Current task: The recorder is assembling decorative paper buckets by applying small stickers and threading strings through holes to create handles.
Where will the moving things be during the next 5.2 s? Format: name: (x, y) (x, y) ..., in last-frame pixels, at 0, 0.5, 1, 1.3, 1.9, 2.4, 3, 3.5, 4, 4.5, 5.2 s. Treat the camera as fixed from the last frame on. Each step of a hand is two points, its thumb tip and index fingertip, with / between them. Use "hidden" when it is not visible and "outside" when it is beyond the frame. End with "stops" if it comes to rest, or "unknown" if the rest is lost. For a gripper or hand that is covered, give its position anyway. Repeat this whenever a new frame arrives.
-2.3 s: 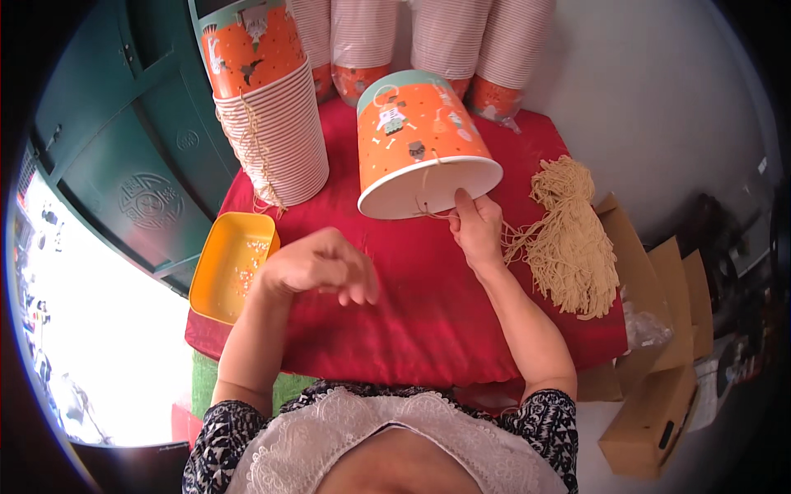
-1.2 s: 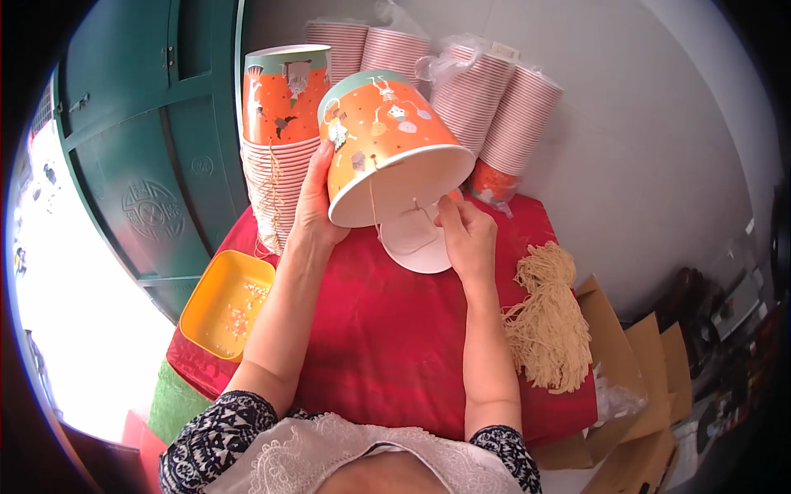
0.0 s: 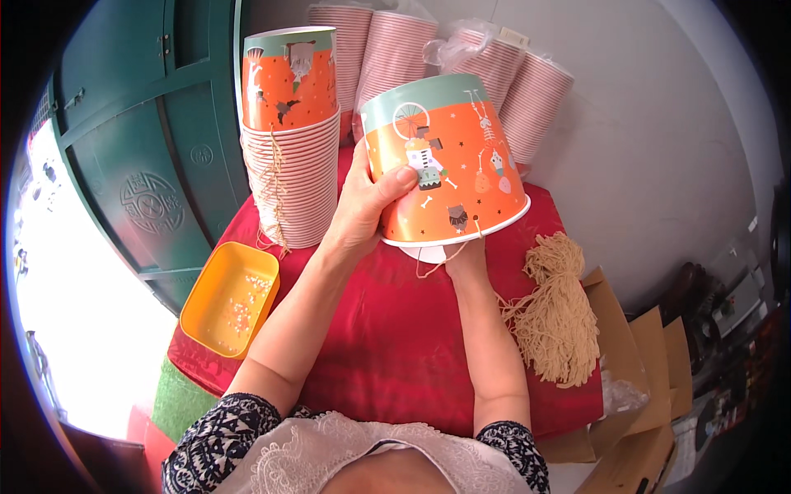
orange printed paper bucket: (442, 161) (478, 199) (438, 147) (409, 138) (423, 149) (433, 158) (443, 169) (444, 169) (415, 149) (411, 148) (410, 154)
tan twine handle string: (435, 266) (456, 303) (448, 264) (404, 231) (430, 233) (441, 238) (450, 250) (444, 264) (457, 256) (448, 213) (417, 234)
left hand: (411, 170)/(394, 131) (467, 244)/(412, 127) (391, 161)/(395, 128) (330, 124)/(375, 118) (388, 144)/(395, 138) (399, 148)/(406, 145) (407, 155)/(422, 159) (410, 153)/(424, 158) (406, 157)/(366, 123) (362, 151)/(360, 117) (381, 140)/(343, 116)
right hand: (434, 205)/(449, 186) (450, 210)/(449, 186) (450, 197)/(452, 195) (451, 193)/(445, 202) (506, 187)/(472, 168) (492, 193)/(468, 189) (487, 196)/(474, 197) (485, 202)/(477, 203) (473, 199)/(478, 213) (446, 213)/(459, 224) (423, 237)/(434, 251)

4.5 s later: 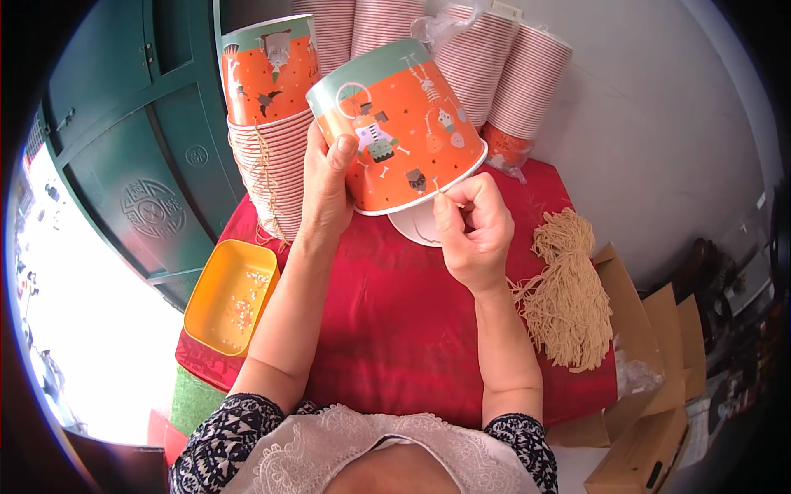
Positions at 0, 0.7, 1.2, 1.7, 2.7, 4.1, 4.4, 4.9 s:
orange printed paper bucket: (397, 128) (395, 135) (281, 73) (153, 75) (222, 23) (270, 48) (271, 54) (270, 59)
tan twine handle string: (439, 194) (407, 219) (347, 211) (175, 162) (234, 80) (271, 111) (271, 117) (267, 123)
left hand: (341, 136)/(343, 102) (358, 123)/(324, 103) (220, 109)/(177, 28) (118, 84)/(103, 75) (187, 21)/(199, 19) (265, 41)/(228, 15) (273, 44)/(233, 17) (270, 49)/(232, 20)
right hand: (437, 195)/(451, 206) (413, 222)/(425, 236) (461, 233)/(462, 222) (444, 216)/(440, 215) (418, 217)/(419, 223) stops

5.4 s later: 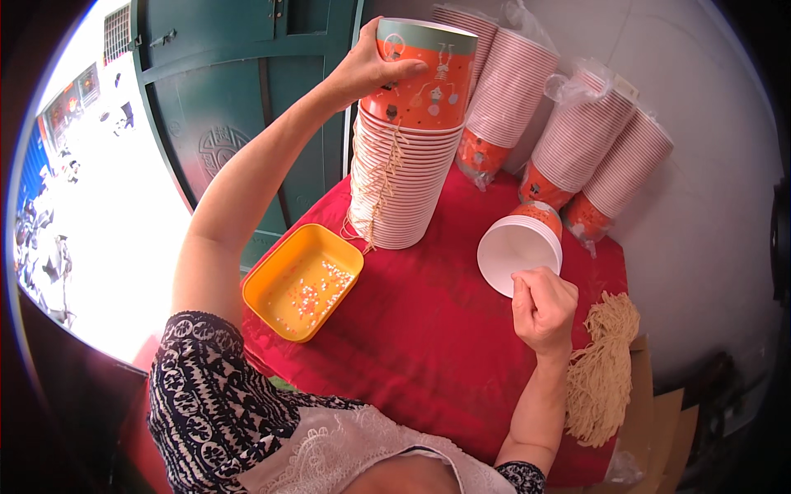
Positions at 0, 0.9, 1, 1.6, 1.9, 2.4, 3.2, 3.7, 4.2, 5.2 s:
orange printed paper bucket: (519, 249) (519, 249) (519, 249) (519, 249) (519, 249) (515, 252) (515, 256) (525, 275) (487, 290) (496, 294)
left hand: (427, 72)/(388, 21) (508, 42)/(477, 33) (507, 41)/(477, 31) (477, 15)/(459, 8) (546, 141)/(538, 134) (475, 240)/(461, 236) (478, 244)/(471, 244) (468, 284)/(464, 255) (434, 281)/(422, 298) (452, 332)/(455, 325)
right hand: (518, 278)/(521, 281) (519, 280)/(522, 282) (517, 280)/(520, 282) (573, 266)/(575, 273) (583, 255)/(581, 259) (542, 283)/(556, 286) (546, 282)/(554, 272) (539, 316)/(531, 315) (471, 350)/(480, 349) (480, 348)/(487, 343)

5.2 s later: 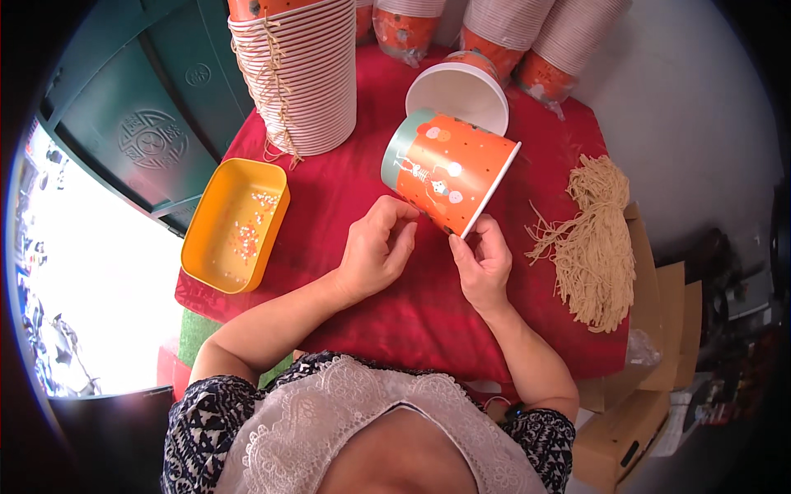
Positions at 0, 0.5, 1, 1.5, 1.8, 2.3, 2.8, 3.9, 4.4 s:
orange printed paper bucket: (452, 170) (449, 176) (459, 178) (459, 176) (459, 176) (456, 174) (453, 174) (471, 165) (474, 167)
left hand: (411, 227)/(411, 217) (422, 244)/(422, 233) (426, 244)/(430, 239) (428, 243)/(427, 240) (427, 240)/(425, 241) (423, 241)/(421, 242) (423, 239)/(423, 240) (351, 341)/(378, 311) (380, 387)/(401, 376)
right hand: (450, 239)/(457, 230) (445, 245)/(453, 231) (440, 249)/(447, 238) (434, 248)/(444, 242) (431, 249)/(441, 244) (430, 249)/(440, 245) (431, 247)/(439, 242) (487, 214)/(491, 214) (498, 203)/(499, 207)

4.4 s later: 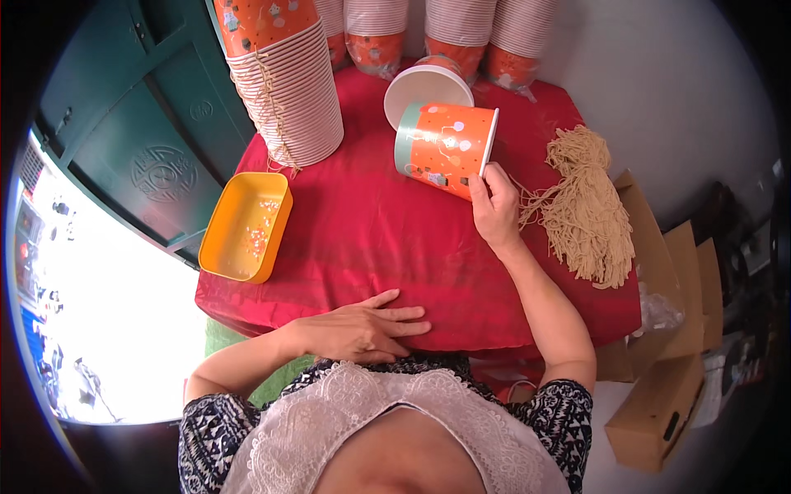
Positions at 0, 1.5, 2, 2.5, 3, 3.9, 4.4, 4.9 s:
orange printed paper bucket: (446, 148) (411, 152) stops
tan twine handle string: hidden hidden hidden (514, 184) (516, 192) (442, 242) (430, 240) (443, 215)
left hand: (390, 364)/(410, 353) (408, 223)/(416, 211) (411, 246)/(418, 237) (420, 252)/(421, 249) (425, 254)/(424, 253) (426, 222)/(424, 249) (420, 234)/(412, 246) (390, 184)/(385, 195)
right hand: (473, 174)/(475, 179) (536, 195)/(537, 191) (532, 191)/(532, 188) (527, 191)/(529, 190) (523, 195)/(527, 194) (456, 245)/(465, 240) (437, 245)/(446, 242) (453, 226)/(467, 236)

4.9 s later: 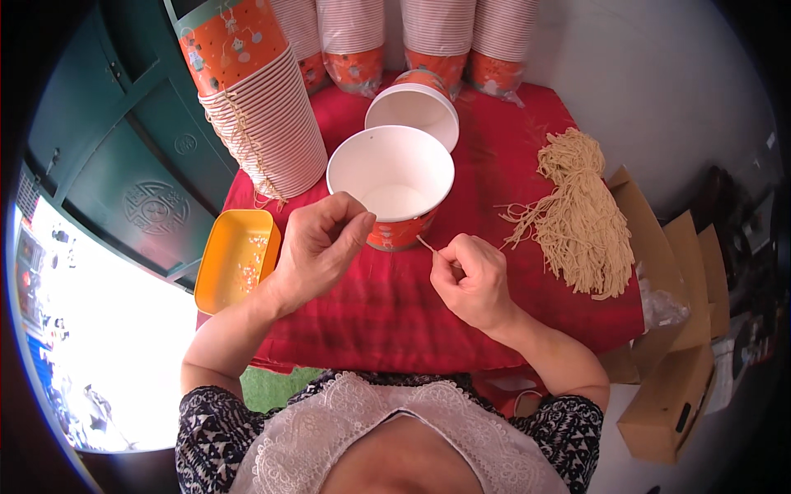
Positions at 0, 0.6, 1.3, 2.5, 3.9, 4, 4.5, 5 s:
orange printed paper bucket: (392, 183) (392, 183) (392, 183) (385, 179) (357, 191) (357, 192) (358, 200) (360, 199)
tan twine handle string: (428, 246) (427, 232) (424, 228) (494, 248) (485, 257) (485, 257) (492, 254) (488, 258)
left hand: (369, 221)/(366, 232) (364, 200)/(360, 210) (382, 192)/(383, 177) (400, 215)/(413, 212) (378, 233)/(379, 234) (379, 233)/(379, 235) (388, 236)/(384, 236) (391, 239)/(392, 241)
right hand: (439, 255)/(453, 266) (437, 241)/(450, 254) (429, 235)/(442, 244) (433, 207)/(421, 239) (403, 224)/(410, 243) (404, 225)/(411, 243) (411, 216)/(421, 238) (410, 225)/(422, 232)

